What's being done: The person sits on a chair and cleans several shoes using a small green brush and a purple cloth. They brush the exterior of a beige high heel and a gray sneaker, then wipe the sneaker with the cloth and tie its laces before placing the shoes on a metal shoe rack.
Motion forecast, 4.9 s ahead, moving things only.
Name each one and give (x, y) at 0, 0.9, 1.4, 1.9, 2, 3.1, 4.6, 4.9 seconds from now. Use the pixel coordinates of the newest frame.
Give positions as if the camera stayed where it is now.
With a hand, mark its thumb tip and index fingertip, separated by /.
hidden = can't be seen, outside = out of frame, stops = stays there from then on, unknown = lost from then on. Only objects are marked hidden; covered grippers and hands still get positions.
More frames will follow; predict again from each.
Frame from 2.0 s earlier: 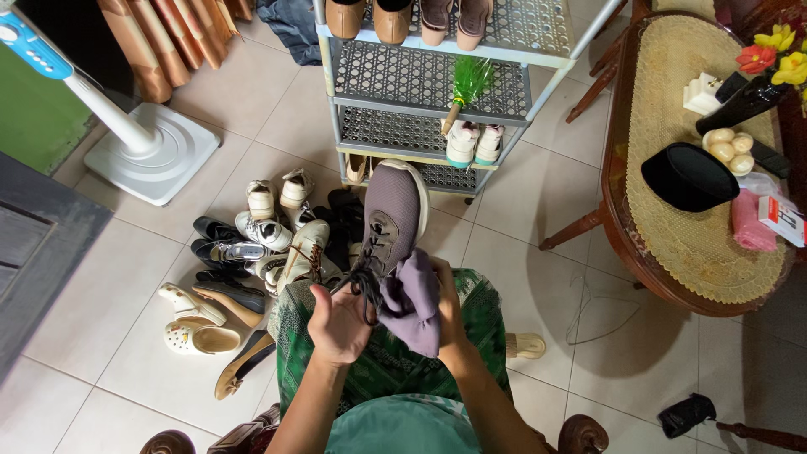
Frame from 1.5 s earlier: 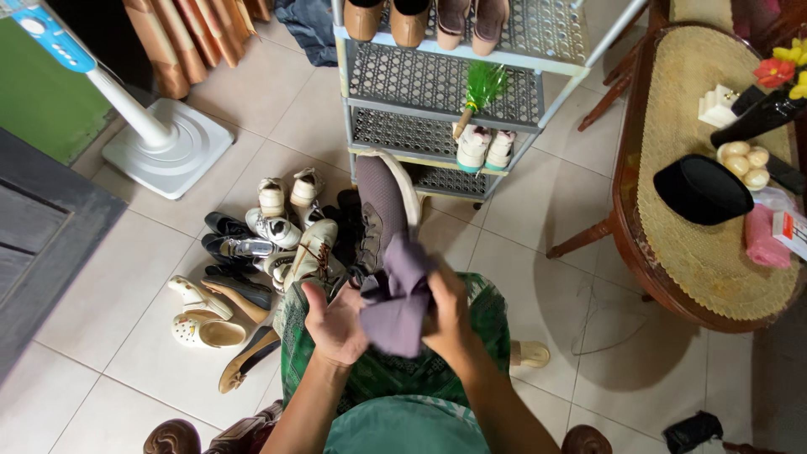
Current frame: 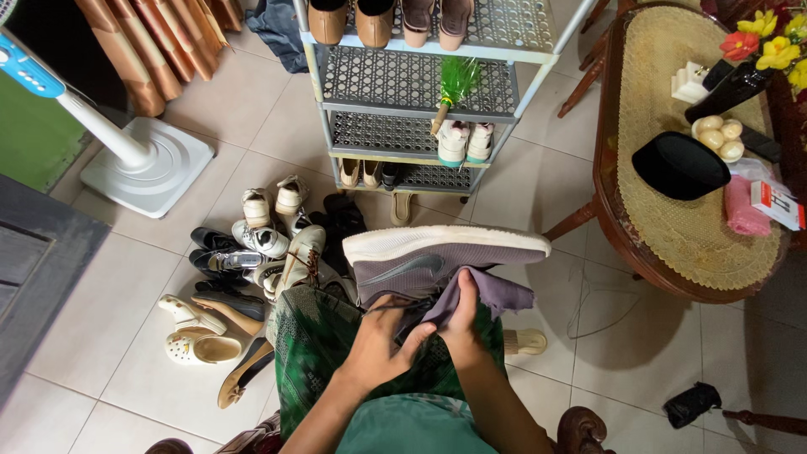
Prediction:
gray sneaker with white sole and black laces: (435, 260) (399, 224) (401, 240) (403, 244) (403, 248) (373, 242) (383, 256) (378, 251)
purple cloth: (479, 295) (494, 263) (423, 270) (470, 242) (480, 243) (438, 233) (427, 264) (416, 260)
left hand: (433, 329)/(417, 309) (330, 238)/(375, 242) (338, 263)/(407, 255) (334, 266)/(375, 243) (334, 264)/(379, 244) (377, 251)/(381, 254) (358, 282)/(383, 269) (360, 276)/(382, 268)
right hand: (467, 274)/(448, 251) (516, 249)/(513, 238) (413, 255)/(444, 235) (454, 230)/(473, 219) (457, 231)/(473, 218) (418, 243)/(429, 224) (403, 264)/(415, 240) (406, 258)/(421, 228)

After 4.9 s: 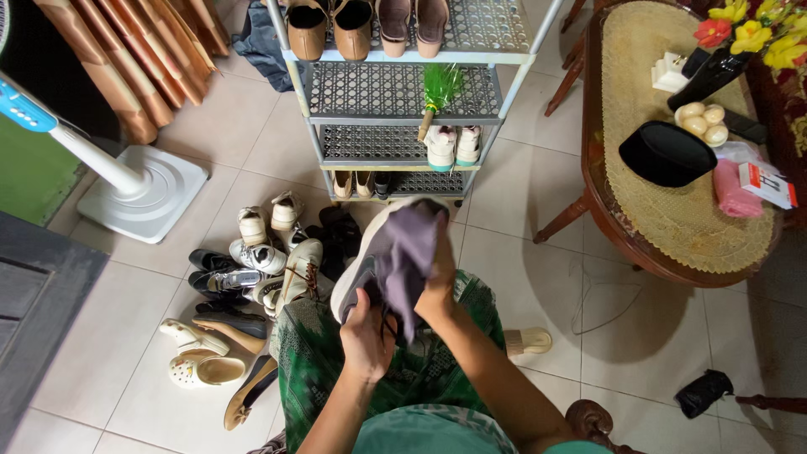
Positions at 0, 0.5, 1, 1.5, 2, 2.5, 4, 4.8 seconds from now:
gray sneaker with white sole and black laces: (372, 256) (379, 248) (387, 240) (391, 242) (393, 246) (385, 245) (405, 288) (396, 299)
purple cloth: (409, 261) (413, 260) (417, 265) (410, 279) (414, 278) (423, 266) (371, 339) (357, 374)
left hand: (356, 282)/(377, 272) (354, 281)/(375, 266) (360, 285)/(382, 280) (373, 300)/(387, 288) (373, 288)/(388, 274) (332, 289)/(384, 267) (399, 346)/(394, 328) (391, 339)/(390, 315)
right hand: (399, 259)/(411, 229) (402, 256)/(413, 222) (395, 267)/(407, 232) (393, 280)/(407, 243) (405, 274)/(422, 238) (415, 262)/(437, 225) (383, 323)/(368, 307) (358, 373)/(339, 355)

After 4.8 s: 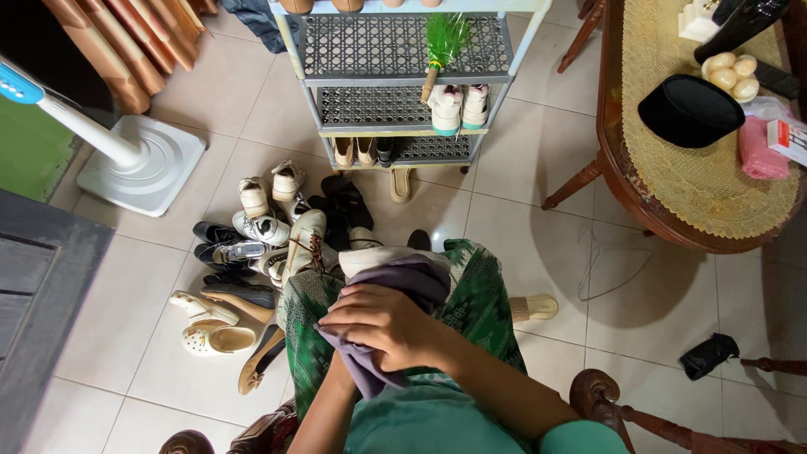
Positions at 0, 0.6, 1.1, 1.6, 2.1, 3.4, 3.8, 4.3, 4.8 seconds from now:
gray sneaker with white sole and black laces: (397, 274) (371, 279) (374, 271) (383, 241) (360, 233) (333, 244) (377, 243) (392, 233) (379, 223)
purple cloth: (357, 353) (419, 261) (416, 268) (401, 278) (407, 309) (400, 308) (438, 262) (453, 242) (397, 281)
left hand: (392, 314)/(391, 290) (389, 313)/(393, 304) (392, 303)/(389, 298) (312, 298)/(378, 287) (290, 285)/(363, 255) (305, 275)/(332, 257) (341, 277)/(373, 264) (350, 276)/(385, 265) (344, 291)/(381, 261)
right hand: (358, 351)/(338, 334) (401, 253)/(423, 230) (429, 254)/(435, 234) (408, 264)/(411, 247) (387, 302)/(392, 286) (381, 306)/(387, 301) (398, 252)/(404, 250) (402, 235)/(411, 226) (402, 263)/(410, 246)

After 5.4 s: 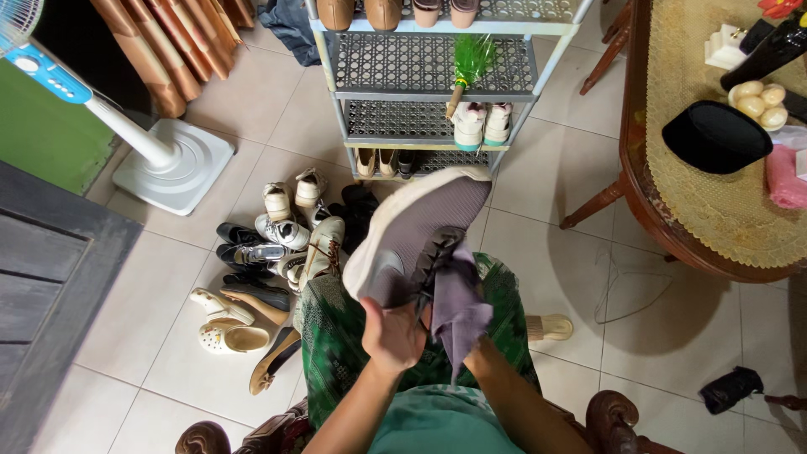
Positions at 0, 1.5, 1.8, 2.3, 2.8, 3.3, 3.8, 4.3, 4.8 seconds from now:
gray sneaker with white sole and black laces: (414, 237) (386, 230) (396, 236) (394, 265) (369, 255) (320, 247) (317, 244) (379, 200) (381, 230)
purple cloth: (459, 309) (452, 361) (455, 370) (455, 383) (450, 293) (403, 102) (405, 64) stops
left hand: (362, 299)/(404, 266) (327, 284)/(381, 264) (335, 292)/(387, 271) (335, 316)/(379, 279) (319, 291)/(362, 264) (281, 284)/(321, 262) (278, 285)/(312, 264) (349, 256)/(381, 230) (372, 285)/(406, 268)
right hand: (427, 281)/(433, 253) (461, 379)/(454, 344) (450, 312)/(451, 298) (461, 387)/(452, 328) (476, 293)/(464, 271) (419, 90)/(416, 89) (384, 194)/(382, 200) (407, 267)/(410, 249) (412, 295)/(412, 282)

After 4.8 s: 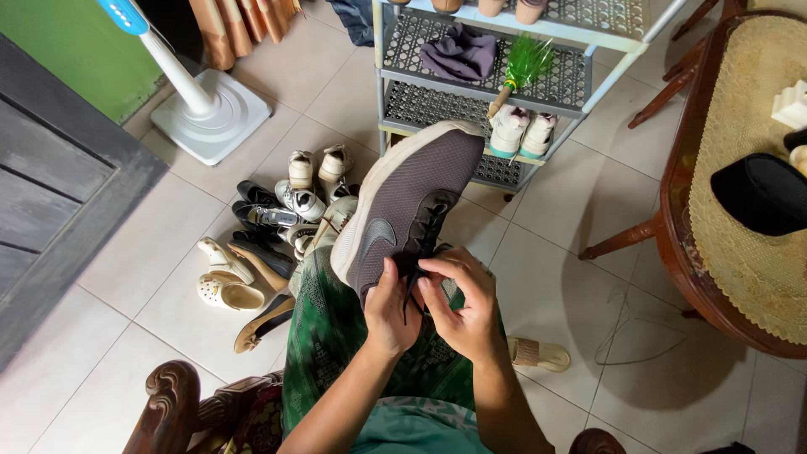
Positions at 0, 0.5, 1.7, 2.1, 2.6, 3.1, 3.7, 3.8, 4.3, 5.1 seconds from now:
gray sneaker with white sole and black laces: (405, 209) (394, 215) (373, 201) (391, 213) (392, 225) (382, 228) (376, 210) (370, 206) (390, 218) (395, 231)
left hand: (384, 260)/(420, 252) (401, 278)/(408, 266) (332, 254)/(363, 233) (341, 268)/(386, 250) (358, 273)/(413, 261) (360, 272)/(395, 264) (333, 257)/(377, 234) (327, 253)/(370, 226) (338, 276)/(385, 250) (358, 266)/(411, 250)
right hand: (423, 276)/(427, 262) (482, 284)/(482, 280) (463, 263)/(470, 244) (400, 282)/(415, 276) (406, 278)/(413, 268) (402, 295)/(409, 298) (404, 368)/(416, 375) (410, 447)/(421, 444) (398, 280)/(413, 276) (418, 280)/(419, 268)

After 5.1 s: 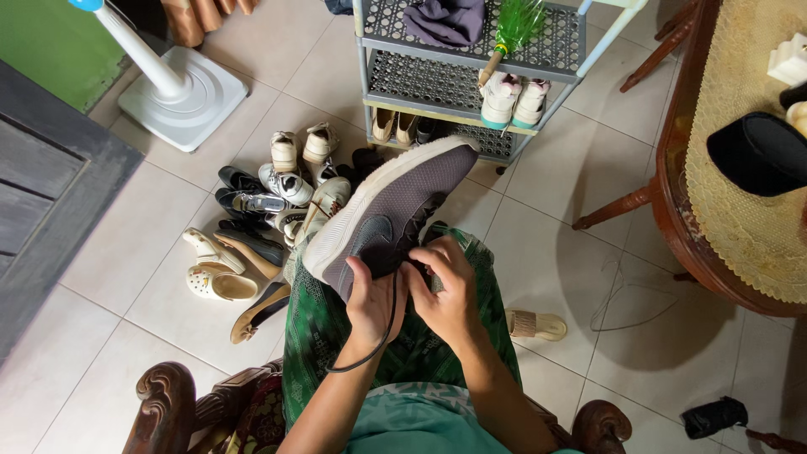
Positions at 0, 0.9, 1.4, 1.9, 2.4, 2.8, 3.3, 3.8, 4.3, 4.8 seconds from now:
gray sneaker with white sole and black laces: (386, 214) (381, 223) (338, 213) (374, 213) (366, 205) (318, 184) (353, 221) (360, 215) (358, 228) (356, 226)
left hand: (349, 254)/(404, 233) (357, 250)/(392, 235) (318, 233)/(346, 211) (325, 252)/(377, 229) (295, 235)/(345, 208) (239, 244)/(284, 200) (307, 276)/(350, 230) (288, 285)/(330, 227) (323, 293)/(347, 238) (338, 259)/(358, 238)
right hand: (414, 265)/(414, 252) (477, 265)/(469, 291) (630, 328)/(638, 347) (388, 264)/(392, 253) (483, 311)/(480, 318) (526, 262)/(508, 277) (370, 275)/(379, 268) (389, 274)/(394, 257) (386, 261)/(386, 252) (423, 301)/(437, 315)

